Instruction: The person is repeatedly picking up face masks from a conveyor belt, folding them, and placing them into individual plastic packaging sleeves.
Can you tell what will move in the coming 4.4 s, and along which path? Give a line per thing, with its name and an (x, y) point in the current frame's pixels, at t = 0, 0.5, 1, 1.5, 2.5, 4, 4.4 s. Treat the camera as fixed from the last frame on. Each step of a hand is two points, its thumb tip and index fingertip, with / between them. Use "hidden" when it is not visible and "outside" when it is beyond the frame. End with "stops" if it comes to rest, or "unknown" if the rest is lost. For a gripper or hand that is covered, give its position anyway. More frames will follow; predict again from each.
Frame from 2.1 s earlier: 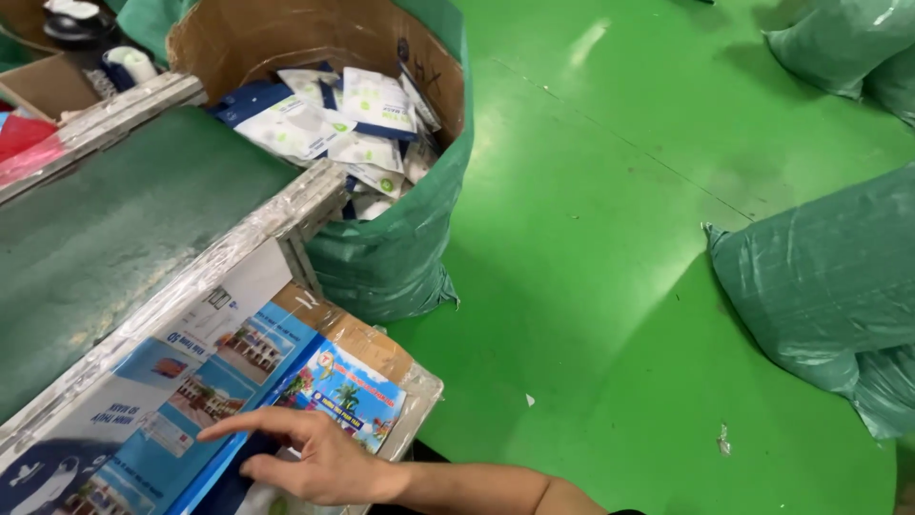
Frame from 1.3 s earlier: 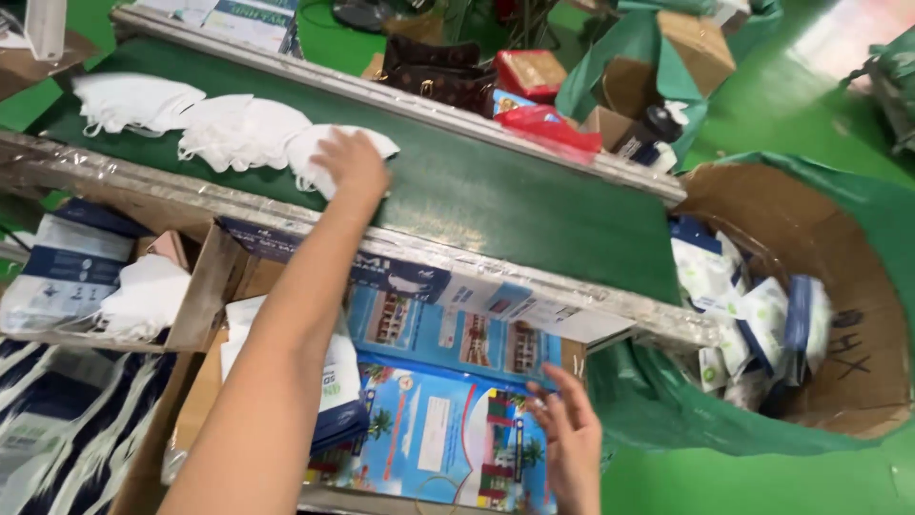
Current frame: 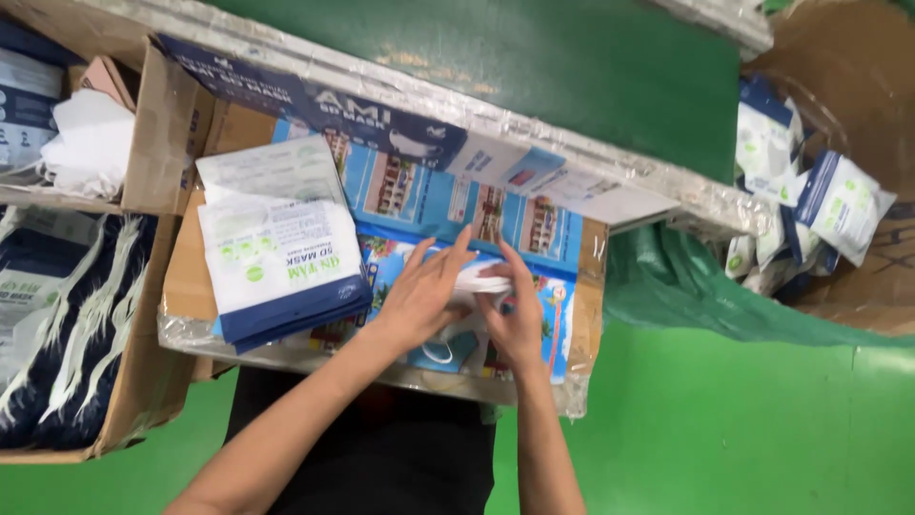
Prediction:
stack of white masks: (482, 282) (481, 284) (457, 306) (414, 277) (462, 273) hidden hidden
white and navy mask pouch: (283, 267) (283, 267) (283, 267) (207, 276) (369, 223) (439, 331) (398, 308)
left hand: (463, 313)/(472, 230) (489, 297)/(491, 256) (361, 321)/(363, 298) (296, 314)/(300, 282) (397, 286)/(388, 281) unknown
right hand: (475, 296)/(504, 241) (505, 294)/(516, 257) (464, 316)/(470, 296) (416, 285)/(428, 263) (431, 265)/(448, 252) (510, 336)/(538, 304) (462, 339)/(487, 296)

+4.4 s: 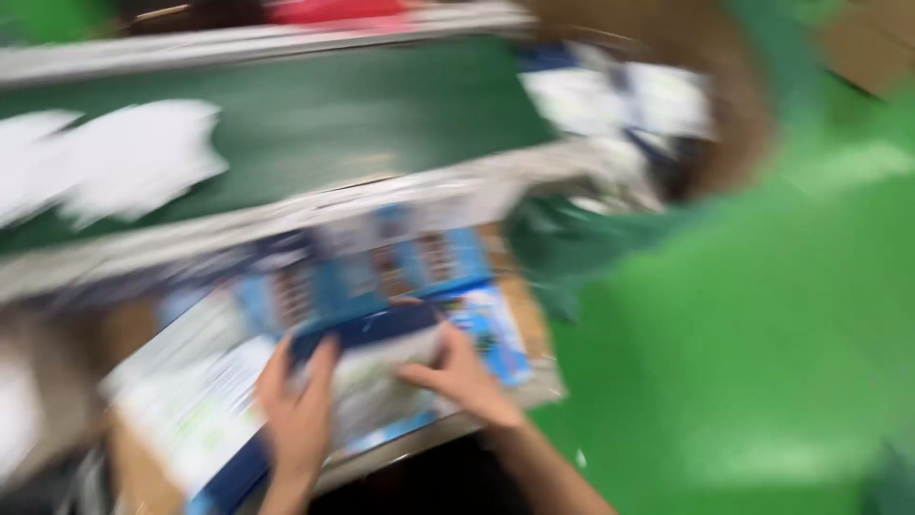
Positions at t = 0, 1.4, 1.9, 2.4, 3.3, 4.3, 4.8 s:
stack of white masks: (140, 157) (378, 347) (350, 334) (358, 356) (244, 404) (350, 360) hidden
white and navy mask pouch: (369, 372) (655, 122) stops
white and navy mask pouch: (214, 415) (214, 415) (214, 415) (214, 415) (179, 374) (235, 347) (307, 342)
left hand: (332, 345)/(322, 334) (365, 336)/(367, 318) (371, 350)/(379, 335) (373, 357)/(339, 297) (251, 427)/(241, 401) (305, 370)/(286, 352) unknown
right hand: (409, 363)/(414, 318) (383, 369)/(399, 289) (408, 354)/(410, 290) (389, 357)/(378, 324) (259, 409)/(258, 382) (360, 369)/(359, 350) (412, 397)/(402, 386)

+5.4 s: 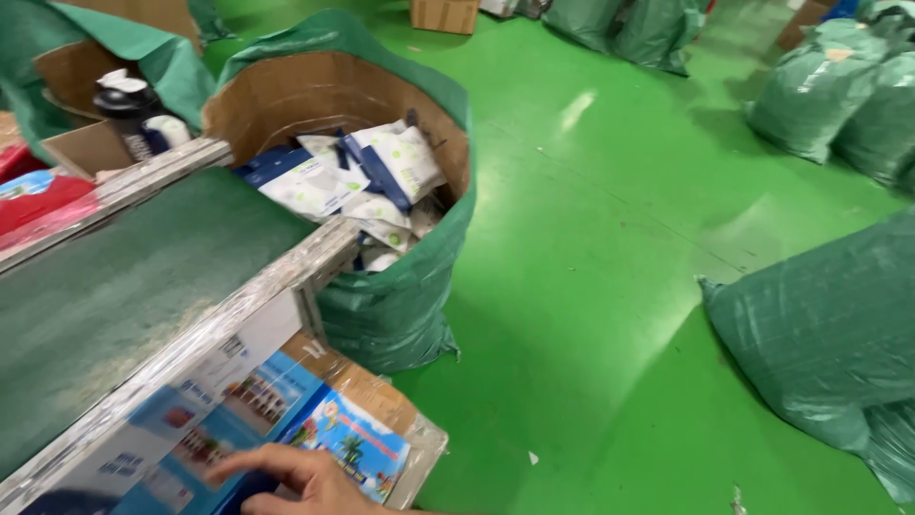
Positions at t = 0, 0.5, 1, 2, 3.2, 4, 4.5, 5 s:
stack of white masks: outside outside (154, 425) (293, 479) outside outside hidden hidden
white and navy mask pouch: (236, 498) (382, 210) (400, 169) stops
left hand: (267, 497)/(258, 485) outside outside/(15, 505) outside outside outside unknown
right hand: (251, 508)/(224, 475) (341, 339)/(331, 324) (222, 460)/(200, 405) outside/(178, 506) outside outside outside (269, 513)/(246, 492)

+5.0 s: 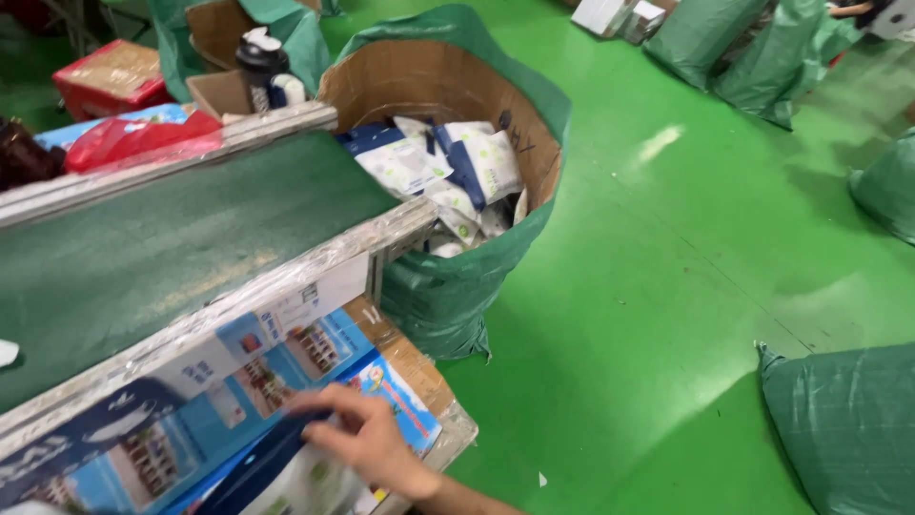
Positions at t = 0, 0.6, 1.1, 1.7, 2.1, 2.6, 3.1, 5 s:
stack of white masks: (7, 352) (7, 352) (174, 344) (290, 446) (296, 453) (312, 434) outside hidden
white and navy mask pouch: (279, 479) (383, 290) (467, 158) stops
white and navy mask pouch: outside outside outside outside outside outside outside (319, 421)
right hand: (308, 443)/(291, 418) (381, 353)/(374, 342) (298, 364)/(289, 315) (265, 487)/(251, 405) (279, 499)/(248, 424) (278, 470)/(275, 451) outside (334, 447)/(318, 404)

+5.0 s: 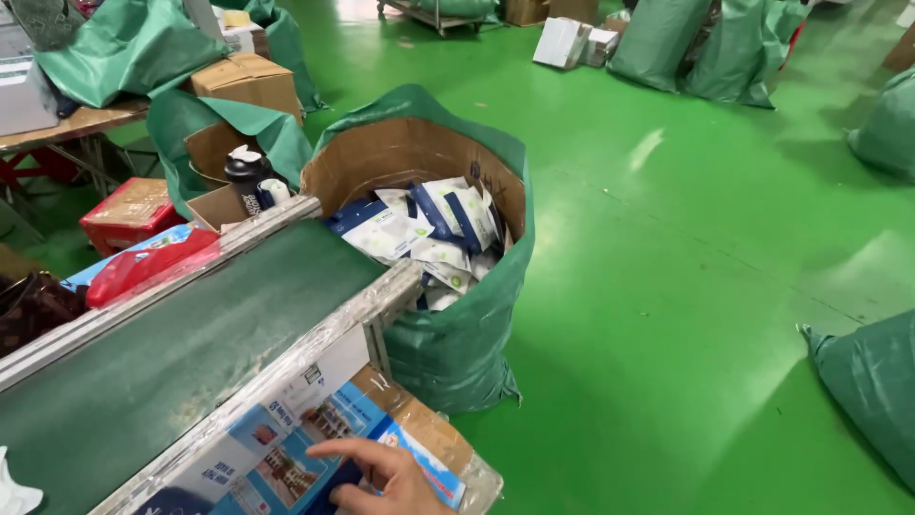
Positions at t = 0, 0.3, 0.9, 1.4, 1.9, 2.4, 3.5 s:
stack of white masks: (14, 489) (14, 489) outside outside outside outside outside
white and navy mask pouch: (336, 489) outside (464, 226) stops
right hand: (338, 508)/(318, 468) outside/(315, 470) (358, 456)/(347, 440) outside outside/(301, 500) outside outside

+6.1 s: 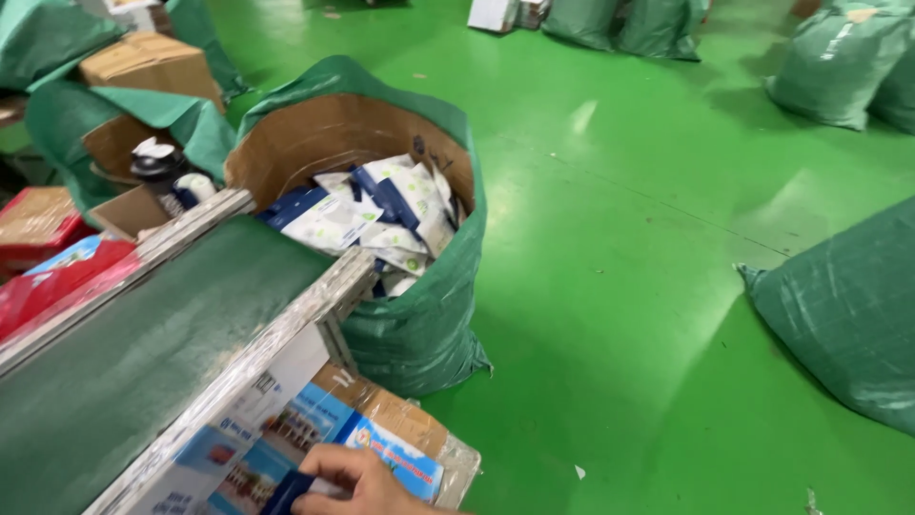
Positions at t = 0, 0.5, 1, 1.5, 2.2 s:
stack of white masks: hidden outside outside (247, 480) outside
white and navy mask pouch: (293, 496) outside (357, 297) (355, 284) (355, 284)
right hand: (301, 508)/(304, 499) outside (370, 366)/(352, 360) outside/(161, 491) outside

